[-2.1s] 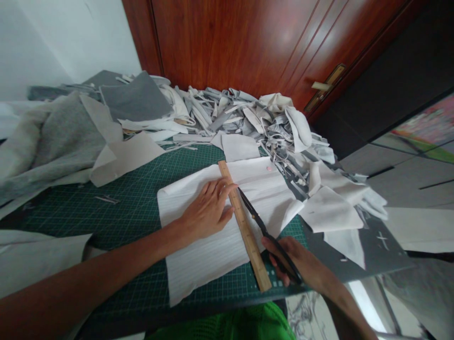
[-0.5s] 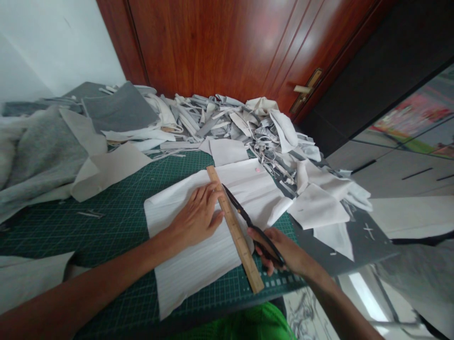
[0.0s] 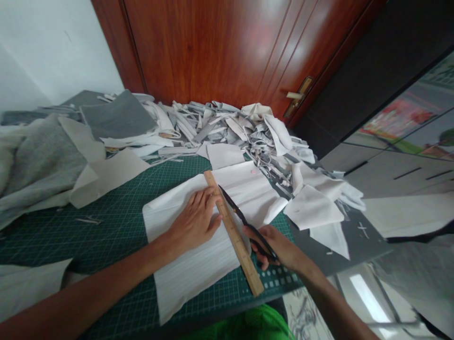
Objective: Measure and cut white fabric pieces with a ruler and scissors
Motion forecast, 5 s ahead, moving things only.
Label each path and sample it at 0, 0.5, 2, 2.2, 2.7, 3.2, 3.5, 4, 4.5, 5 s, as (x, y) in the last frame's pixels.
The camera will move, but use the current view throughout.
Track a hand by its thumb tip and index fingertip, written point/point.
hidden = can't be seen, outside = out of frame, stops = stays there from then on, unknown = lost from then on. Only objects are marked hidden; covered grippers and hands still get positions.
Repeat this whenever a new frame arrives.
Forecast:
black scissors: (245, 224) (247, 223) (239, 213) (239, 213) (238, 214) (236, 210) (238, 211) (236, 204) (231, 199) (227, 202)
left hand: (219, 215)/(220, 203) (219, 215)/(220, 204) (219, 217)/(220, 205) (219, 217)/(220, 205) (219, 216)/(221, 205) (219, 216)/(221, 205) (216, 215)/(216, 200) (198, 186)/(194, 169) (200, 190)/(200, 170) (196, 190)/(200, 183)
right hand: (242, 229)/(254, 254) (244, 229)/(255, 255) (238, 216)/(247, 241) (238, 217)/(247, 241) (235, 218)/(247, 241) (234, 213)/(246, 234) (238, 214)/(249, 234) (234, 207)/(248, 225) (229, 203)/(243, 220) (226, 206)/(245, 224)

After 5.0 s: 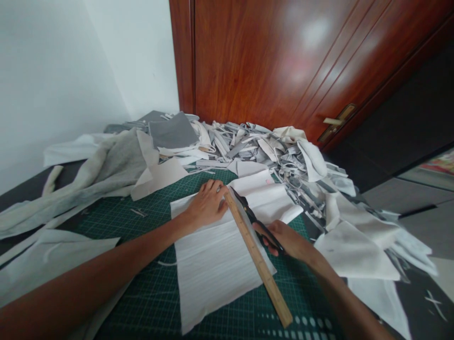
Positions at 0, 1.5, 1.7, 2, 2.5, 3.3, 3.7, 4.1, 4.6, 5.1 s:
black scissors: (253, 219) (254, 221) (254, 220) (255, 218) (257, 214) (250, 212) (251, 210) (290, 194) (289, 190) (294, 191)
wooden ruler: (255, 252) (255, 252) (255, 252) (255, 252) (255, 252) (255, 252) (255, 252) (255, 252) (255, 252) (262, 267)
left hand: (224, 201)/(228, 195) (225, 202)/(232, 194) (224, 202)/(233, 194) (225, 202)/(233, 193) (224, 201)/(230, 193) (226, 203)/(231, 193) (224, 202)/(230, 193) (220, 199)/(225, 183) (219, 197)/(224, 189) (231, 202)/(228, 197)
right hand: (253, 224)/(269, 248) (251, 225)/(272, 248) (252, 224)/(270, 247) (250, 225)/(273, 246) (254, 218)/(268, 238) (242, 217)/(263, 236) (248, 214)/(261, 230) (286, 205)/(287, 226) (291, 200)/(301, 214) (295, 199)/(305, 214)

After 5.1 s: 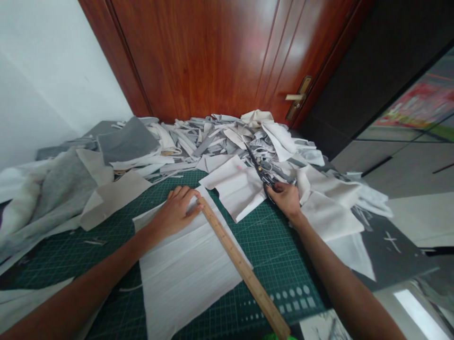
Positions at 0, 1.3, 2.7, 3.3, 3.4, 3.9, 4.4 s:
black scissors: (264, 178) (257, 184) (253, 187) (254, 186) (253, 187) (253, 188) (275, 179)
wooden ruler: (239, 262) (244, 267) (253, 259) (175, 228) (157, 235) (165, 228) (167, 226)
left hand: (202, 205)/(200, 200) (168, 182)/(171, 182) (215, 236)/(215, 231) (137, 239)/(130, 251) (125, 250)/(118, 257) (144, 239)/(154, 230) (153, 233)/(164, 226)
right hand: (266, 185)/(278, 196) (259, 191)/(272, 201) (259, 196)/(268, 201) (260, 196)/(269, 202) (261, 196)/(269, 202) (259, 198)/(268, 203) (277, 186)/(285, 194)

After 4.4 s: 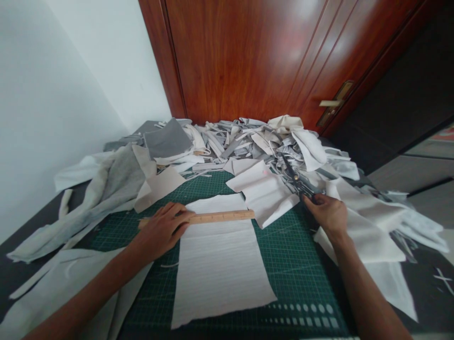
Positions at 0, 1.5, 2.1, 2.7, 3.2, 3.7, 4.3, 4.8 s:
black scissors: (302, 187) (296, 202) stops
small pink chalk: hidden (267, 173) (247, 177) (194, 214) (187, 223) (200, 212) (248, 200) (182, 224)
left hand: (187, 222)/(195, 217) (198, 221)/(203, 216) (214, 252)/(222, 235) (219, 260)/(223, 237) (218, 260)/(222, 241) (216, 259)/(223, 237) (213, 260)/(223, 237) (217, 262)/(223, 236)
right hand: (303, 195)/(311, 204) (264, 174)/(267, 176) (243, 177)/(245, 180) (193, 215)/(196, 218) (186, 225)/(190, 228) (201, 214)/(203, 217) (248, 201)/(250, 202) (186, 225)/(189, 228)

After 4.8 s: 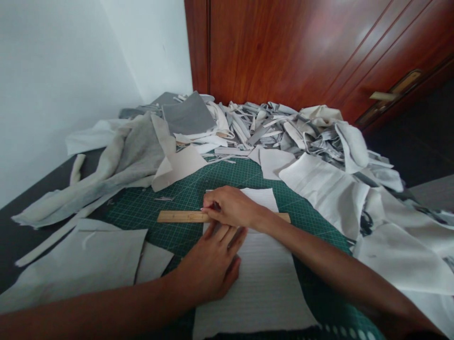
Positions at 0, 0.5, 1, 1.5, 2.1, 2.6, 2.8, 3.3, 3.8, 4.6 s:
wooden ruler: (223, 217) (223, 217) (223, 217) (223, 217) (223, 217) (223, 217) (223, 217) (223, 217) (223, 217) (237, 199)
small pink chalk: (204, 210) (203, 210) (207, 210) (220, 211) (238, 211) (249, 209) (253, 209) (271, 210) (286, 210) (279, 197)
left hand: (242, 258)/(247, 230) (243, 260)/(247, 232) (241, 259)/(247, 231) (241, 259)/(247, 232) (242, 258)/(246, 231) (234, 256)/(246, 229) (234, 256)/(246, 230) (234, 256)/(246, 229) (234, 255)/(247, 228) (235, 201)/(238, 190)
right hand: (207, 211)/(211, 215) (207, 210)/(212, 215) (212, 211)/(215, 215) (222, 212)/(227, 215) (239, 212)/(243, 215) (252, 211)/(255, 215) (256, 211)/(259, 215) (274, 211)/(280, 216) (290, 210)/(297, 215) (279, 199)/(277, 202)

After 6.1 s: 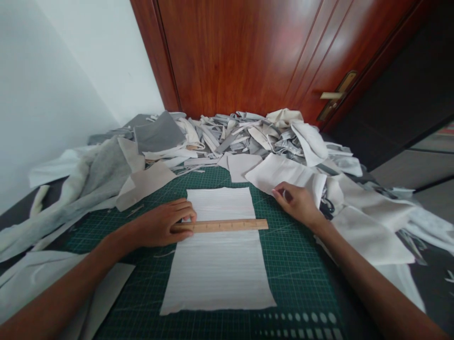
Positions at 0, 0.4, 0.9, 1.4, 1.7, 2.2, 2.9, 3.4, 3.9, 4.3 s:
black scissors: (326, 206) (324, 204) (322, 202) (339, 199) (387, 198) (335, 201) (271, 207) (263, 209) stops
wooden ruler: (207, 226) (203, 223) (157, 232) (155, 239) stops
white ribbed fabric piece: (219, 247) (219, 247) (219, 247) (219, 247) (219, 247) (212, 254) stops
left hand: (190, 231)/(191, 226) (181, 222)/(195, 218) (159, 198)/(150, 209) (210, 200)/(222, 196) (232, 193)/(236, 184) (229, 196)/(229, 195) (226, 196)/(227, 200) (227, 198)/(228, 200) stops
right hand: (274, 193)/(275, 195) (301, 187)/(297, 183) (321, 204)/(320, 202) (348, 204)/(352, 205) (404, 212)/(416, 220) (325, 209)/(325, 206) (284, 214)/(279, 201) (275, 214)/(271, 200) stops

